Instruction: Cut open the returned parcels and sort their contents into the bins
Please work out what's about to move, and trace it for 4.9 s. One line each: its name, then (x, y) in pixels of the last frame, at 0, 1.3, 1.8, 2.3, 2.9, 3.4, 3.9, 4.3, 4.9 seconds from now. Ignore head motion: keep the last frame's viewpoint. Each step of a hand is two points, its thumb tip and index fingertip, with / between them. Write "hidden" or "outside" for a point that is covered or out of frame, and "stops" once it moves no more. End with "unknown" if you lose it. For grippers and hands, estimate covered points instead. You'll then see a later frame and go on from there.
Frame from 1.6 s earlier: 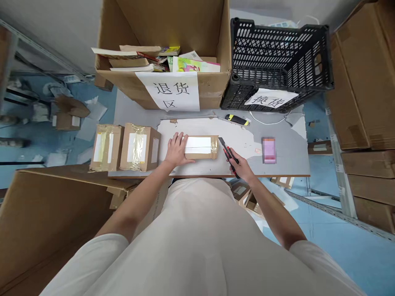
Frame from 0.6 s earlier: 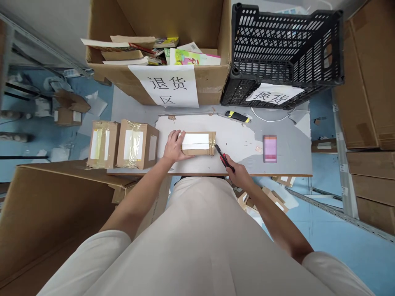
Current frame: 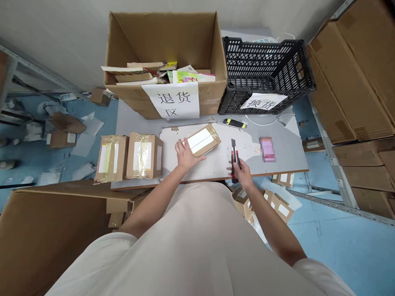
long taped cardboard parcel: (203, 141) (203, 150) (203, 150) (204, 151) (204, 151) (201, 151) (201, 159) stops
red and black utility knife: (235, 162) (230, 152) (232, 154) (232, 159) (231, 168) (238, 159) (226, 148) (225, 153) (230, 154)
left hand: (205, 157)/(186, 139) (184, 147)/(182, 147) (192, 161)/(190, 141) (200, 165)/(193, 143) (201, 164)/(193, 144) (196, 168)/(181, 141) (184, 157)/(183, 158) (179, 159)/(181, 158) (182, 164)/(182, 167)
right hand: (233, 163)/(234, 156) (227, 153)/(229, 152) (230, 156)/(234, 145) (231, 162)/(231, 149) (234, 174)/(229, 161) (231, 167)/(234, 161) (219, 153)/(224, 154) (220, 156)/(223, 157) (221, 159)/(227, 160)

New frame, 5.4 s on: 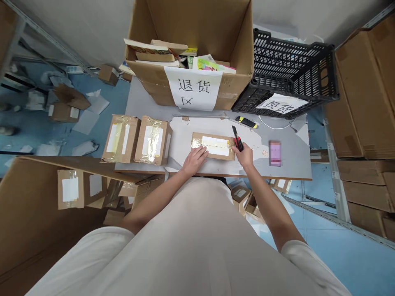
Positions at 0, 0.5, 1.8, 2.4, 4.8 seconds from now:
red and black utility knife: (238, 142) (212, 148) (213, 149) (254, 152) hidden
left hand: (206, 160)/(208, 154) (203, 158)/(209, 156) (202, 158)/(208, 155) (203, 158)/(208, 155) (203, 156)/(202, 145)
right hand: (233, 147)/(237, 149) (218, 149)/(204, 144) (219, 151)/(205, 148) (257, 160)/(251, 149) unknown

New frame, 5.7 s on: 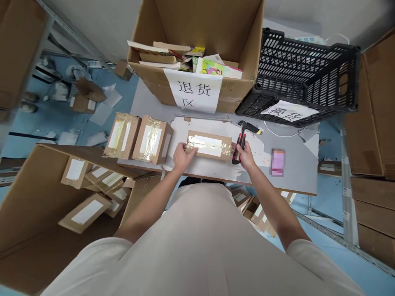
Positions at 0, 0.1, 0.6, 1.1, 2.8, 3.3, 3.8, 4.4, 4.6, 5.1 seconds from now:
red and black utility knife: (239, 146) (241, 146) (248, 161) (250, 162) (230, 169) stops
left hand: (196, 148)/(187, 144) (199, 147)/(189, 135) (209, 159)/(203, 130) (209, 157)/(203, 131) (208, 164)/(211, 150) (207, 163)/(210, 149) (207, 164)/(210, 150) (192, 153)/(194, 130) (189, 150)/(193, 132) (209, 150)/(208, 149)
right hand: (238, 145)/(239, 141) (238, 148)/(239, 142) (239, 165)/(241, 152) (239, 168)/(236, 154) unknown

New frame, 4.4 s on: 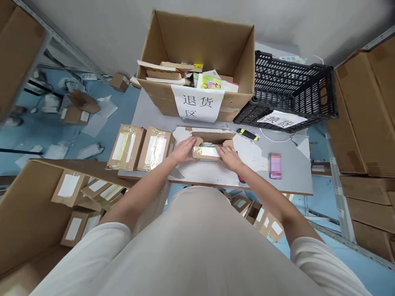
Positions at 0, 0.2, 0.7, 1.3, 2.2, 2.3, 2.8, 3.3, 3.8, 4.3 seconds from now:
long taped cardboard parcel: (212, 146) (213, 149) (214, 148) (213, 150) (213, 151) (213, 151) (214, 148) (211, 133) (215, 131) (215, 131)
green and white product box: (213, 150) (213, 150) (213, 150) (213, 150) (209, 150) (209, 149) (212, 147) (227, 139) (205, 172) (210, 172)
left hand: (197, 160)/(198, 139) (194, 158)/(196, 140) (214, 157)/(212, 156) (203, 165)/(192, 139) (203, 165)/(197, 141) (203, 164)/(197, 140) (206, 163)/(197, 138) (204, 147)/(199, 123) (209, 182)/(206, 153) (210, 179)/(210, 157)
right hand: (218, 158)/(214, 149) (220, 166)/(216, 163) (221, 153)/(219, 155) (228, 161)/(232, 147) (222, 152)/(216, 142) (225, 152)/(216, 141) (211, 155)/(208, 137) (236, 152)/(232, 136) (210, 176)/(202, 170) (213, 181)/(213, 162)

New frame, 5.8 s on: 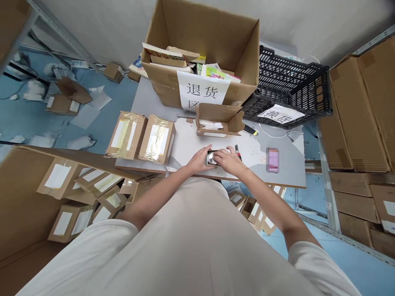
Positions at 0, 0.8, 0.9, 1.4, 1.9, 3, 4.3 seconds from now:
green and white product box: (212, 159) (216, 161) (217, 161) (219, 162) (225, 163) (226, 163) (230, 168)
cream insulated bottle: hidden hidden hidden hidden (224, 162) (241, 121) (245, 126)
left hand: (214, 169)/(213, 146) (217, 170)/(220, 150) (217, 170)/(219, 153) (220, 172)/(221, 154) (224, 173)/(227, 155) (233, 153)/(215, 129) (222, 147)/(232, 146)
right hand: (218, 161)/(214, 162) (222, 166)/(215, 162) (222, 165)/(217, 163) (230, 167)/(224, 163) (240, 167)/(233, 167) (267, 95)/(264, 88) unknown

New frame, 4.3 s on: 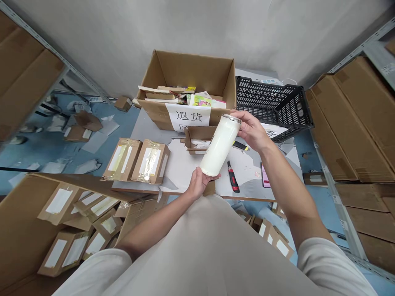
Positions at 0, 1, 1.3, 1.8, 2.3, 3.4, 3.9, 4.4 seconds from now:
green and white product box: (209, 187) (207, 184) (204, 182) (205, 178) (208, 177) (206, 174) (206, 174) (288, 110)
cream insulated bottle: (220, 146) (216, 167) (209, 174) (206, 176) (207, 173) hidden hidden hidden
left hand: (198, 167)/(213, 164) (208, 187)/(201, 174) (207, 187)/(199, 174) (207, 188)/(200, 174) (208, 188)/(198, 172) (205, 184)/(205, 170) (200, 179)/(204, 168) (195, 154)/(197, 151)

